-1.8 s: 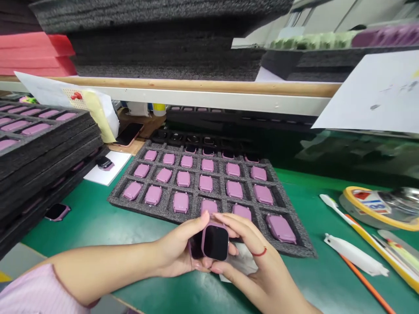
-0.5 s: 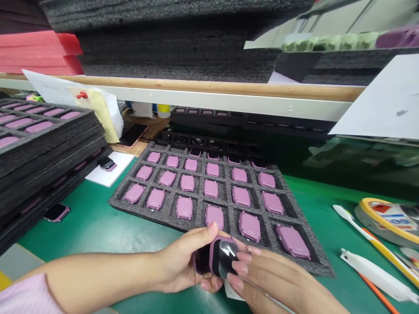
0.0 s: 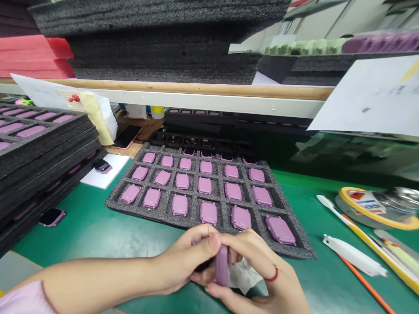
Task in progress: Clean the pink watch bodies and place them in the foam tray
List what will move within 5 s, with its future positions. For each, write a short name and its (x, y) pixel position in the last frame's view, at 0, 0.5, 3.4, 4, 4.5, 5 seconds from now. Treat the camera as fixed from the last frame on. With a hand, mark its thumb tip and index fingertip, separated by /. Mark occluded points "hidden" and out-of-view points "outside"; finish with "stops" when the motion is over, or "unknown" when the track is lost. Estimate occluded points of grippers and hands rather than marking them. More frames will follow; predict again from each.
pink watch body: (223, 264) (221, 228) (171, 149) stops
pink watch body: (204, 264) (197, 258) (212, 247) (217, 251) stops
left hand: (219, 225)/(223, 251) (210, 212)/(219, 249) (203, 214)/(221, 241) (210, 215)/(237, 241) (209, 216)/(235, 249) (210, 223)/(228, 243)
right hand: (211, 278)/(215, 236) (217, 232)/(215, 207) (214, 258)/(220, 250) (270, 214)/(264, 222) (253, 250)/(246, 246) (212, 287)/(206, 250)

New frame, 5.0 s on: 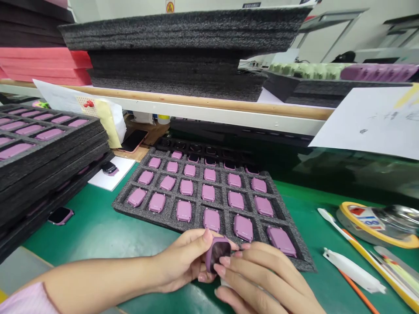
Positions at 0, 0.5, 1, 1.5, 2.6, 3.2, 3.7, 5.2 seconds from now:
pink watch body: (219, 256) (219, 262) (162, 144) hidden (162, 151) stops
stack of pink watch bodies: hidden hidden hidden (206, 158) (203, 186) (227, 258) (242, 278) (234, 278)
left hand: (216, 229)/(231, 249) (215, 224)/(217, 248) (167, 147)/(164, 146) (173, 148)/(171, 144) (218, 170)/(214, 186) (217, 207)/(254, 257) (235, 235)/(254, 268) outside/(256, 273)
right hand: (216, 291)/(213, 255) (210, 279)/(219, 239) (229, 199)/(221, 186) (201, 158)/(201, 154) (238, 163)/(239, 158) (225, 260)/(223, 225) (225, 273)/(238, 219) (215, 289)/(230, 229)

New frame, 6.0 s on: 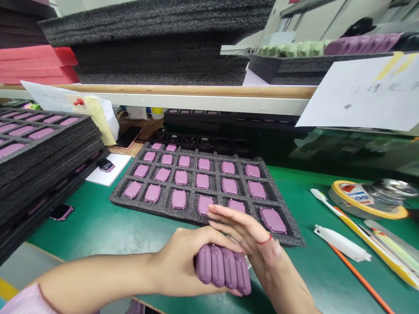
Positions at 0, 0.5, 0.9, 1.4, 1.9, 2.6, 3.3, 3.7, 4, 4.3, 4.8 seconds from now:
stack of pink watch bodies: (223, 268) (221, 266) (218, 253) (222, 255) (227, 249) (225, 250) (216, 245) (214, 248) (206, 242) stops
orange plastic stick: (357, 273) (357, 273) (357, 273) (357, 273) (357, 273) (357, 273) (357, 273) (357, 273) (357, 263) (389, 268) outside
left hand: (240, 298)/(241, 251) (231, 283)/(246, 253) (229, 274)/(235, 241) (236, 274)/(243, 241) (248, 290)/(243, 236) (232, 255)/(228, 228) (237, 262)/(221, 227) (237, 287)/(220, 221) (228, 277)/(214, 215) (224, 270)/(218, 229) (224, 269)/(215, 229)
right hand: (264, 235)/(217, 210) (239, 223)/(206, 209) (234, 214)/(205, 207) (204, 264)/(210, 199) (208, 257)/(216, 208) (212, 251)/(215, 215) (201, 250)/(216, 206) (205, 275)/(225, 208) (355, 267)/(344, 267) (399, 289)/(366, 252) outside

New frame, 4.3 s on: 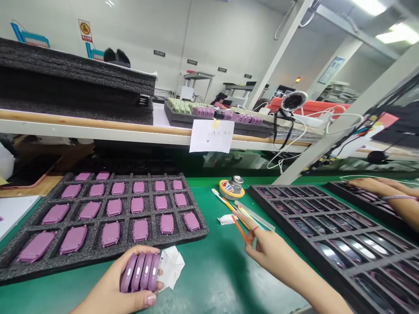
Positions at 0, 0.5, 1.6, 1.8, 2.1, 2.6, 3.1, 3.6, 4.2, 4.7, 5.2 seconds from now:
orange plastic stick: (242, 230) (260, 178) (179, 279) (180, 278) (180, 277) (179, 272) (178, 282) (180, 284) (184, 279) (181, 277) (181, 277)
left hand: (156, 293)/(154, 253) (158, 293)/(151, 254) (162, 295)/(153, 255) (162, 294)/(153, 255) (162, 294)/(154, 254) (164, 294)/(154, 256) (164, 295)/(154, 257) (166, 298)/(155, 260) stops
right hand: (248, 241)/(235, 225) (242, 172)/(243, 171) (162, 280)/(153, 290) (163, 280)/(154, 290) (163, 278)/(156, 289) (161, 277)/(157, 286) (158, 279)/(156, 291) (159, 282)/(157, 294) (161, 280)/(158, 291) stops

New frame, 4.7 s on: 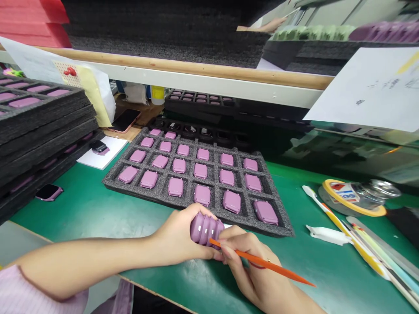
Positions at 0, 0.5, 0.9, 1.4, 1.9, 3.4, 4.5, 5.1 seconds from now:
orange plastic stick: (261, 263) (263, 263) (257, 258) (274, 233) (250, 228) (253, 231) (261, 241) (263, 250)
right hand: (225, 246)/(222, 255) (225, 246)/(223, 255) (225, 246)/(223, 255) (237, 228)/(235, 240) (222, 223)/(224, 242) (221, 225)/(224, 244) (227, 233)/(229, 249) (227, 239)/(230, 252)

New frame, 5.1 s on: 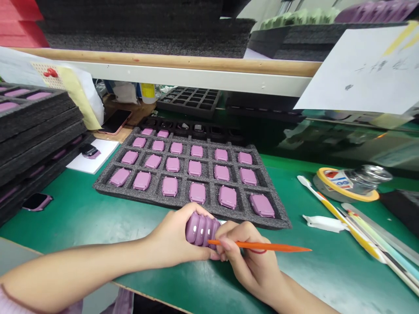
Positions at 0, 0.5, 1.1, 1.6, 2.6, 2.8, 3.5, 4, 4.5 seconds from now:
orange plastic stick: (259, 246) (262, 247) (263, 253) (252, 245) (256, 252) (360, 227) (314, 242) stops
folded white wipe: (325, 223) (325, 223) (325, 223) (325, 223) (325, 223) (322, 222) (316, 218) (374, 167) (224, 241)
left hand: (223, 262)/(211, 224) (225, 262)/(211, 224) (225, 263)/(210, 224) (222, 260)/(210, 224) (224, 262)/(210, 224) (221, 266)/(208, 223) (220, 259)/(208, 221) (210, 255)/(204, 224) (218, 270)/(208, 226)
right hand: (222, 238)/(225, 251) (222, 237)/(224, 250) (221, 242)/(223, 254) (215, 235)/(221, 252) (214, 238)/(220, 256) (302, 212)/(301, 230) (322, 220)/(312, 214) (395, 154)/(387, 161) (231, 241)/(223, 239)

